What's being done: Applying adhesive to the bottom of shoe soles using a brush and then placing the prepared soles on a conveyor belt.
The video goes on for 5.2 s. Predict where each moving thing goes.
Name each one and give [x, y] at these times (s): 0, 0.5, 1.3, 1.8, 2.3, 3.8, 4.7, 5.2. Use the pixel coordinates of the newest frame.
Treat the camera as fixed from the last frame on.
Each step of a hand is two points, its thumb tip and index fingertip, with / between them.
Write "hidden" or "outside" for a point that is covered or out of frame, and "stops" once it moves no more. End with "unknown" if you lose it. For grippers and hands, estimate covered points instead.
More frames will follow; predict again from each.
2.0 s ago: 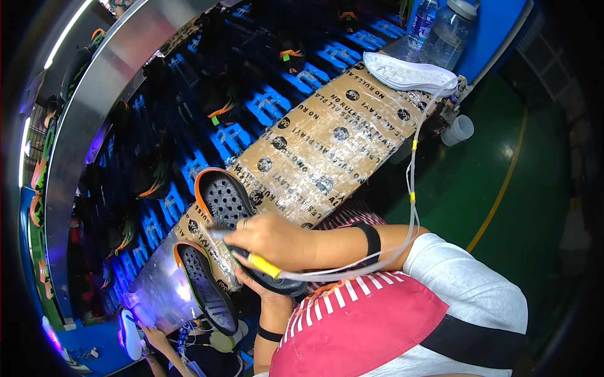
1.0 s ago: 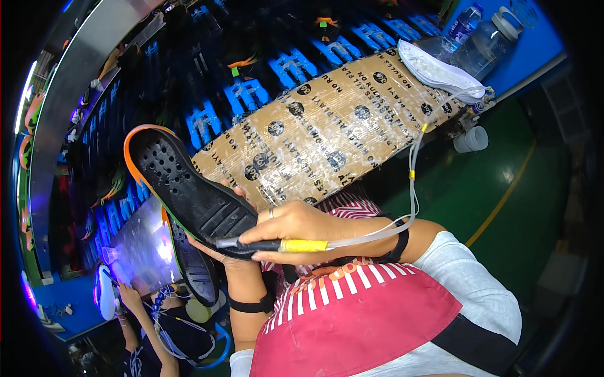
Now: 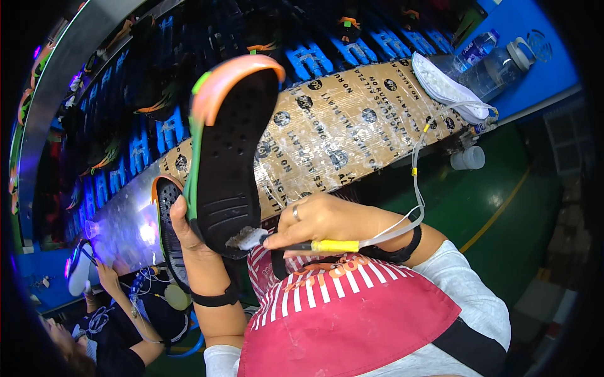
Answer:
glue brush with yellow-taped handle and hose: [297, 245] [310, 258] [305, 223] [315, 229] [304, 155] [382, 105] [381, 107] [379, 109]
black sole with orange and green trim: [226, 158] [258, 180] [259, 197] [245, 195] [264, 205] [237, 206] [204, 197] [204, 197]
left hand: [178, 198]/[214, 161] [211, 182]/[239, 171] [218, 197]/[241, 188] [203, 199]/[231, 190] [231, 214]/[257, 200] [200, 273]/[208, 236] [215, 272]/[200, 253] unknown
right hand: [290, 254]/[273, 247] [314, 257]/[291, 260] [295, 236]/[283, 221] [301, 242]/[290, 234] [290, 159]/[290, 147] [389, 104]/[381, 97] stops

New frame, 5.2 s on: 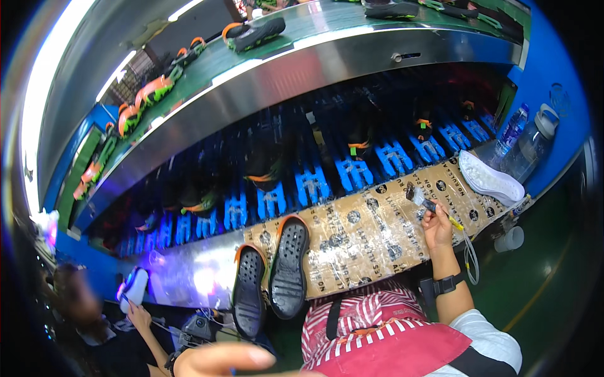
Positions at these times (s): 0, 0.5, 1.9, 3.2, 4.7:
bunch of black soles with green patterned tread: hidden [110, 117] [144, 98] [176, 224] [213, 258]
black sole with green patterned tread: hidden hidden hidden [258, 290] [224, 264]
left hand: outside [114, 118]/[103, 108] [136, 119]/[135, 100] [164, 243]/[152, 233] [218, 302]/[215, 272]

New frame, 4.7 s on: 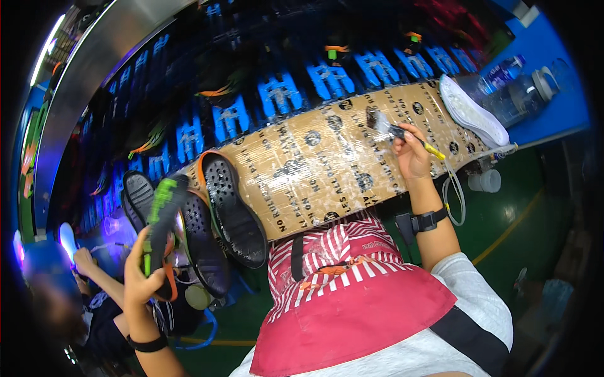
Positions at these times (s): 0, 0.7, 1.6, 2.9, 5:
glue brush with yellow-taped handle and hose: [404, 135] [416, 129] [416, 134] [408, 133] [403, 133]
black sole with orange and green trim: [232, 210] [232, 210] [225, 211] [82, 22] [82, 22]
black sole with orange and green trim: [203, 245] [203, 245] [203, 245] [203, 245] [28, 134]
black sole with green patterned tread: [162, 226] [315, 174] [301, 178] stops
left hand: [168, 272]/[159, 234] [303, 189]/[286, 168] [255, 258]/[228, 252] [50, 105]/[37, 107] unknown
right hand: [408, 134]/[400, 124] [420, 127]/[415, 119] [418, 132]/[414, 124] [408, 130]/[405, 123] [405, 132]/[402, 124]

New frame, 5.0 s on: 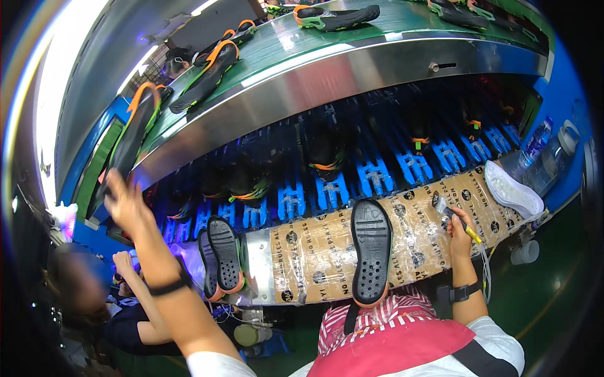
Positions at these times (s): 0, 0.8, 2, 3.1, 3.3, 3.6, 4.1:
glue brush with yellow-taped handle and hose: [454, 217] [458, 223] [458, 213] [436, 237] [415, 251] [367, 279] [315, 311]
black sole with orange and green trim: [132, 139] [158, 117] [158, 117] hidden hidden hidden hidden
black sole with orange and green trim: hidden [126, 149] [310, 268] [314, 267] [311, 268] [315, 269] [307, 264]
left hand: [114, 179]/[116, 180] [130, 158]/[120, 158] [313, 307]/[297, 295] [299, 281]/[328, 268] [297, 281]/[328, 269] [305, 284]/[329, 271] [301, 291]/[321, 273]
right hand: [456, 216]/[454, 209] [457, 220]/[457, 215] [461, 215]/[458, 207] [438, 239]/[433, 228] [412, 252]/[406, 243] [355, 284]/[351, 272] [312, 307]/[301, 295]

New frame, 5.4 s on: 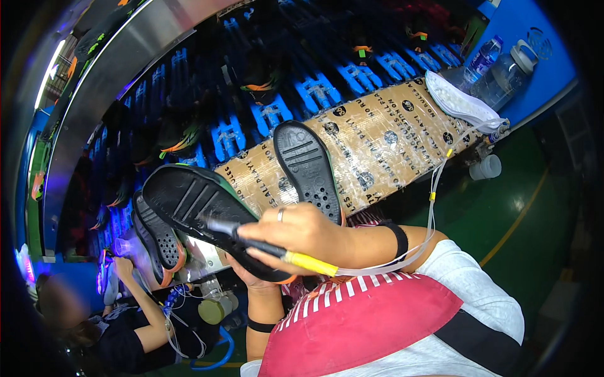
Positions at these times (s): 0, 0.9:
glue brush with yellow-taped handle and hose: [269, 249] [280, 274]
black sole with orange and green trim: [213, 219] [179, 228]
left hand: [224, 251]/[246, 224] [191, 262]/[208, 218]
right hand: [259, 249]/[248, 231] [277, 288]/[259, 276]

